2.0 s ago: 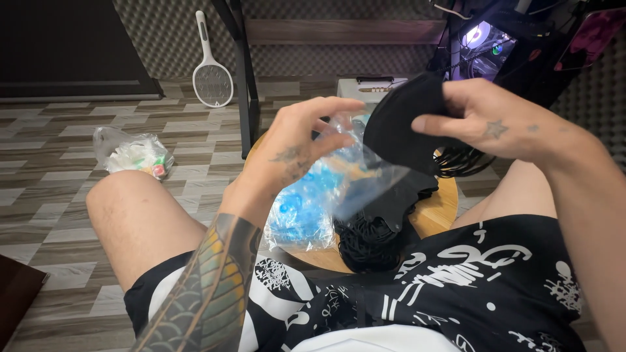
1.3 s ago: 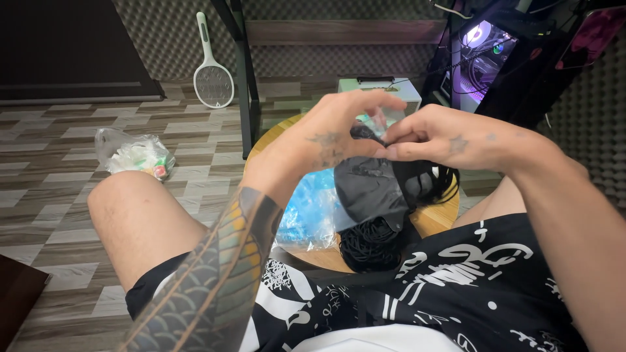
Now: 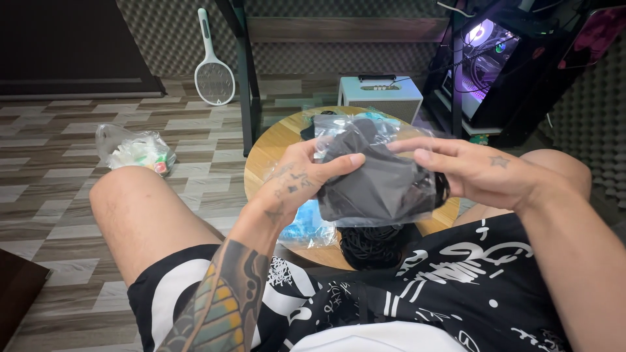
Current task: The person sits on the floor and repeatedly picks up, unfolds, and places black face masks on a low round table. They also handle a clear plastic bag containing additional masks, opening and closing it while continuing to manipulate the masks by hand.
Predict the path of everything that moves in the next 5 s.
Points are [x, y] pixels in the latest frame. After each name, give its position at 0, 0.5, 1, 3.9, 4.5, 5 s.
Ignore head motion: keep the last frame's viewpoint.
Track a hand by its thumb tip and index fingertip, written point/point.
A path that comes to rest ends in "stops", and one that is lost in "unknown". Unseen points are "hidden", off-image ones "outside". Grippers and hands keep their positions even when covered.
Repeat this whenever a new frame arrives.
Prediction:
clear plastic bag: [376, 171] [359, 137] [392, 142] hidden hidden hidden
stack of black face masks: [379, 178] [356, 154] [386, 162] hidden hidden hidden
left hand: [363, 156]/[361, 145] [334, 134]/[332, 133] [347, 144]/[349, 148] [314, 204]/[314, 202] [316, 206]/[319, 204] [325, 213]/[330, 210]
right hand: [414, 157]/[385, 153] [448, 149]/[433, 157] [435, 140]/[436, 117] [625, 147]/[610, 142] [404, 183]/[410, 170] [402, 200]/[409, 187]

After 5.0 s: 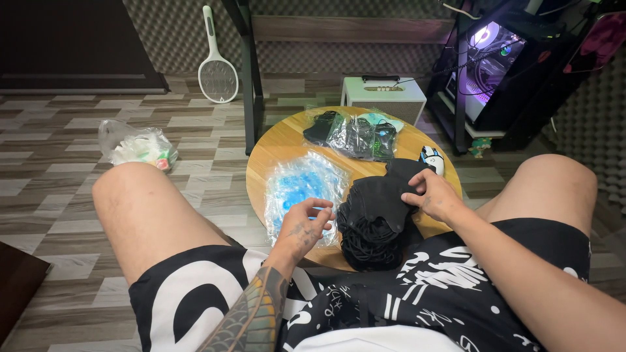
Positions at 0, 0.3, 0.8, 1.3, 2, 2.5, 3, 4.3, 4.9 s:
black face mask: [379, 198] [384, 195] [354, 202] [323, 199] [324, 200] [321, 197] [317, 193] hidden hidden
black face mask: hidden hidden hidden [379, 199] [382, 196] [391, 192] [375, 195] [343, 200] [331, 198]
left hand: [328, 211]/[332, 208] [329, 212]/[333, 208] [351, 188]/[343, 199] [320, 185]/[318, 193] [317, 190]/[313, 190] [311, 188]/[305, 187] [308, 185]/[309, 185] [336, 187]/[345, 196] [326, 189]/[334, 193]
right hand: [405, 200]/[412, 187] [408, 194]/[415, 186] [377, 185]/[372, 183] [397, 200]/[408, 185] [408, 191]/[412, 186] [418, 182]/[417, 179] [402, 183]/[397, 179] [367, 186]/[369, 202] [399, 191]/[408, 181]

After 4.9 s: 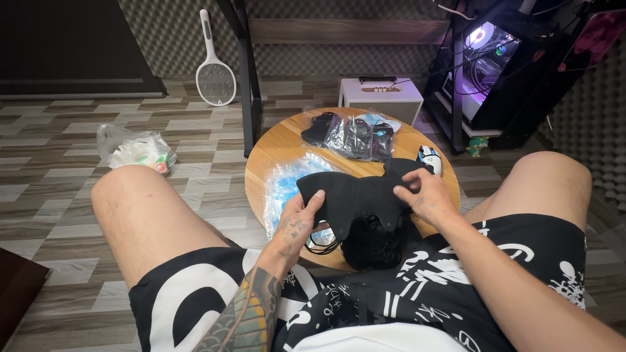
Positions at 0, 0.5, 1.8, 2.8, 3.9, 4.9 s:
black face mask: [381, 198] [383, 197] [343, 200] [350, 202] [336, 199] [320, 197]
left hand: [324, 189]/[332, 192] [322, 189]/[328, 190] [336, 186]/[344, 195] [314, 174]/[325, 169] [328, 189]/[330, 200] [314, 188]/[318, 195]
right hand: [397, 190]/[406, 180] [402, 198]/[411, 184] [370, 188]/[374, 178] [369, 178]/[357, 180] [375, 176]/[373, 176] [394, 196]/[408, 181]

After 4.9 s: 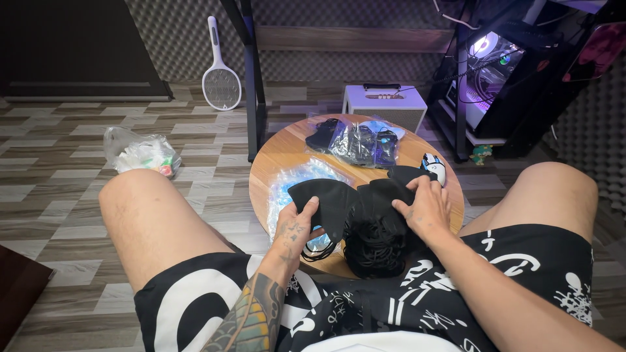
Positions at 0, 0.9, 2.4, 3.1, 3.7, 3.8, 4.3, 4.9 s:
black face mask: [382, 200] [401, 186] [346, 209] [355, 212] [353, 213] [350, 213] [330, 204] [329, 204]
left hand: [318, 194]/[322, 202] [318, 194]/[321, 200] [336, 192]/[347, 207] [324, 185]/[329, 181] [350, 201]/[355, 208] [349, 204]/[352, 214] [324, 198]/[326, 206] [324, 199]/[323, 204]
right hand: [397, 203]/[412, 189] [413, 173]/[409, 173] [359, 190]/[356, 182] [368, 190]/[356, 187] [363, 185]/[354, 179] [361, 180]/[352, 177] [391, 207]/[402, 190] [402, 197]/[409, 189]

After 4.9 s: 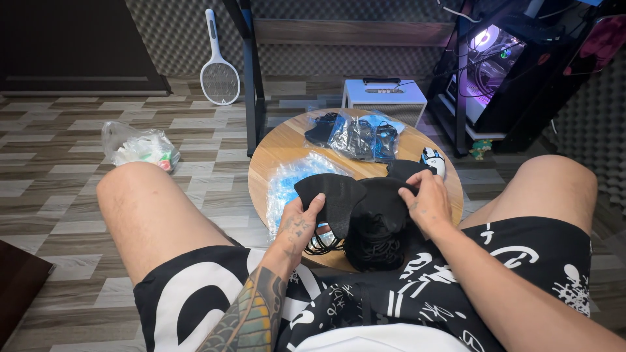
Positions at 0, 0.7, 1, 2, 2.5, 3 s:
black face mask: [384, 199] [406, 176] [364, 204] [350, 200] stops
left hand: [325, 193]/[324, 198] [312, 189]/[314, 198] [330, 187]/[331, 198] [333, 170]/[352, 194] [317, 172]/[326, 170] [319, 174]/[326, 172]
right hand: [402, 191]/[410, 184] [435, 162]/[434, 156] [384, 185]/[381, 178] [368, 184]/[373, 178] [372, 177]/[364, 174] [370, 181]/[362, 181]

